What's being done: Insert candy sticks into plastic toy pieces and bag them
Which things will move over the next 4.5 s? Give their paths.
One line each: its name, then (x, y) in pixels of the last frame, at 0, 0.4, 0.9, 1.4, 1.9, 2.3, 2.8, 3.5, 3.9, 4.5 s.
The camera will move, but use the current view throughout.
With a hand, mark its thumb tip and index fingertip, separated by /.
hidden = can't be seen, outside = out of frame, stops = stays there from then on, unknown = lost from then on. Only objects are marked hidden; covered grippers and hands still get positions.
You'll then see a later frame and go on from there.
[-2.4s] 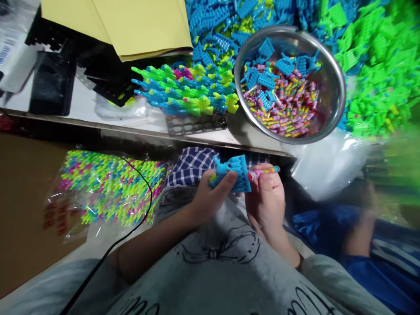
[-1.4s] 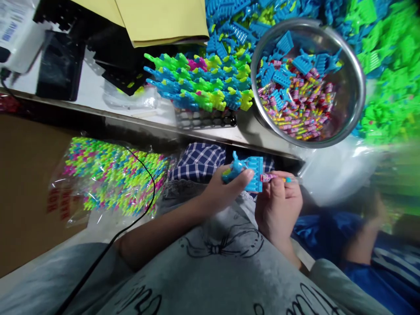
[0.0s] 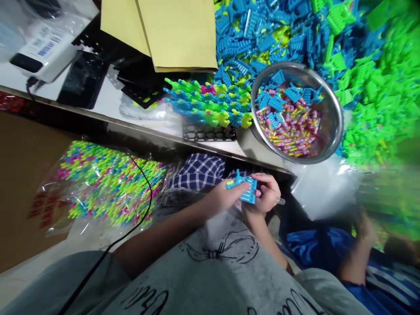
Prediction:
blue plastic toy piece: (245, 188) (247, 188) (224, 177) (202, 167) (212, 149) (196, 150) (193, 141) (185, 134) (183, 127) hidden
pink candy stick: (259, 193) (260, 192) (240, 182) hidden hidden hidden hidden hidden hidden hidden
left hand: (252, 185)/(249, 190) (253, 184)/(249, 191) (231, 172)/(221, 183) (193, 162)/(195, 170) (188, 162)/(186, 147) (188, 167)/(188, 153) (189, 169)/(189, 155) (193, 168)/(194, 156) (190, 161)/(192, 148) (186, 78)/(180, 19)
right hand: (263, 188)/(254, 179) (264, 186)/(255, 181) (251, 184)/(253, 182) (214, 185)/(216, 181) (199, 172)/(201, 165) (190, 151)/(191, 148) (188, 149)/(190, 156) (188, 145)/(188, 156) (189, 146)/(186, 148) (274, 119)/(276, 118)

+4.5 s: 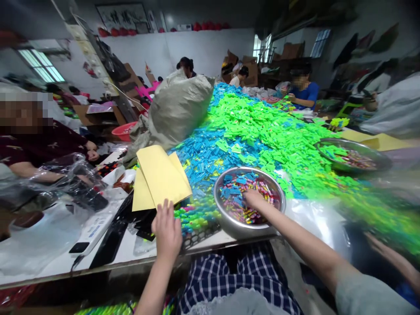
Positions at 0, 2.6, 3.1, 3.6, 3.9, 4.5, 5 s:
green plastic toy piece: hidden hidden hidden (224, 212) (222, 218) (226, 217) (231, 220)
right hand: (242, 202)/(243, 199) (244, 164)/(246, 158) (248, 160)/(250, 159) (227, 216)/(226, 216) (240, 213)/(235, 218) (241, 213)/(241, 210) (244, 219)/(246, 216)

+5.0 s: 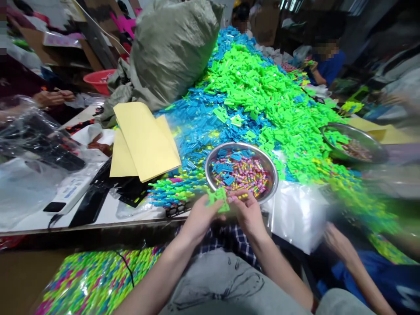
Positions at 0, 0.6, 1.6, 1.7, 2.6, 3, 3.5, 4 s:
green plastic toy piece: (219, 199) (218, 203) (223, 207) (223, 207) (192, 232) (198, 241) (209, 201) (209, 194)
pink candy stick: (238, 194) (238, 201) (246, 205) (246, 205) (204, 227) (207, 238) hidden hidden
left hand: (226, 199)/(225, 196) (227, 203)/(223, 200) (234, 206)/(231, 199) (233, 206)/(230, 199) (199, 230)/(198, 224) (201, 237)/(204, 234) (171, 231)/(172, 218) (175, 228)/(172, 217)
right hand: (234, 199)/(236, 196) (231, 202)/(234, 200) (237, 205)/(243, 205) (237, 205)/(243, 205) (213, 234)/(210, 227) (209, 239)/(205, 236) (214, 215)/(211, 209) (213, 206)/(207, 203)

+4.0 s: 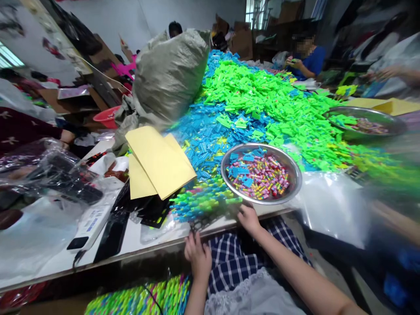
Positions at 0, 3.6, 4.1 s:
yellow plastic toy piece: hidden (216, 227) (229, 222)
left hand: (203, 244)/(198, 233) (203, 238)/(236, 247) (235, 222)/(239, 220)
right hand: (239, 211)/(232, 209) (229, 216)/(234, 213) (271, 206)/(267, 207)

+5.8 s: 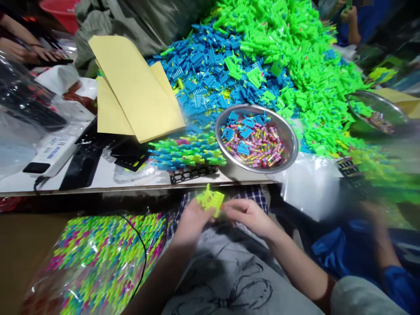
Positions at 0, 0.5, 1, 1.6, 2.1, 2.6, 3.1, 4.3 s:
yellow plastic toy piece: (211, 200) (216, 202) (216, 202) (213, 204) (204, 195) (218, 167) (217, 166) (211, 158)
pink candy stick: (224, 207) (226, 209) (227, 209) (224, 207) (218, 199) hidden hidden hidden
left hand: (219, 207)/(215, 199) (222, 208)/(219, 201) (225, 208)/(222, 209) (207, 194)/(206, 217) (186, 193)/(200, 203) (182, 196)/(174, 182) (186, 194)/(181, 184) (177, 191)/(172, 182)
right hand: (226, 213)/(219, 212) (227, 213)/(220, 211) (231, 213)/(222, 212) (226, 209)/(219, 213) (218, 204)/(217, 200) (214, 176)/(214, 178) (210, 176)/(212, 174) (237, 170)/(231, 166)

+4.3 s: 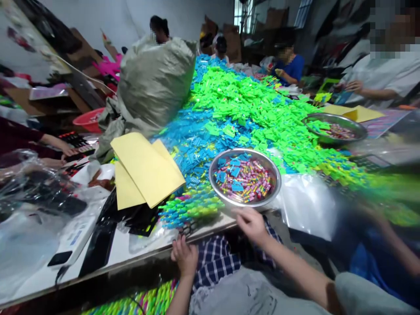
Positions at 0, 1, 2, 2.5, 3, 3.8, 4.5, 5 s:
blue plastic toy piece: hidden hidden hidden hidden (223, 202) (228, 207) (235, 210) (231, 207)
right hand: (237, 210)/(231, 207) (245, 175)/(244, 172) (232, 187)/(233, 180) (233, 192)/(232, 185) (243, 213)/(237, 209) (238, 218)/(239, 205) (243, 220)/(250, 222) (238, 216)/(243, 208)

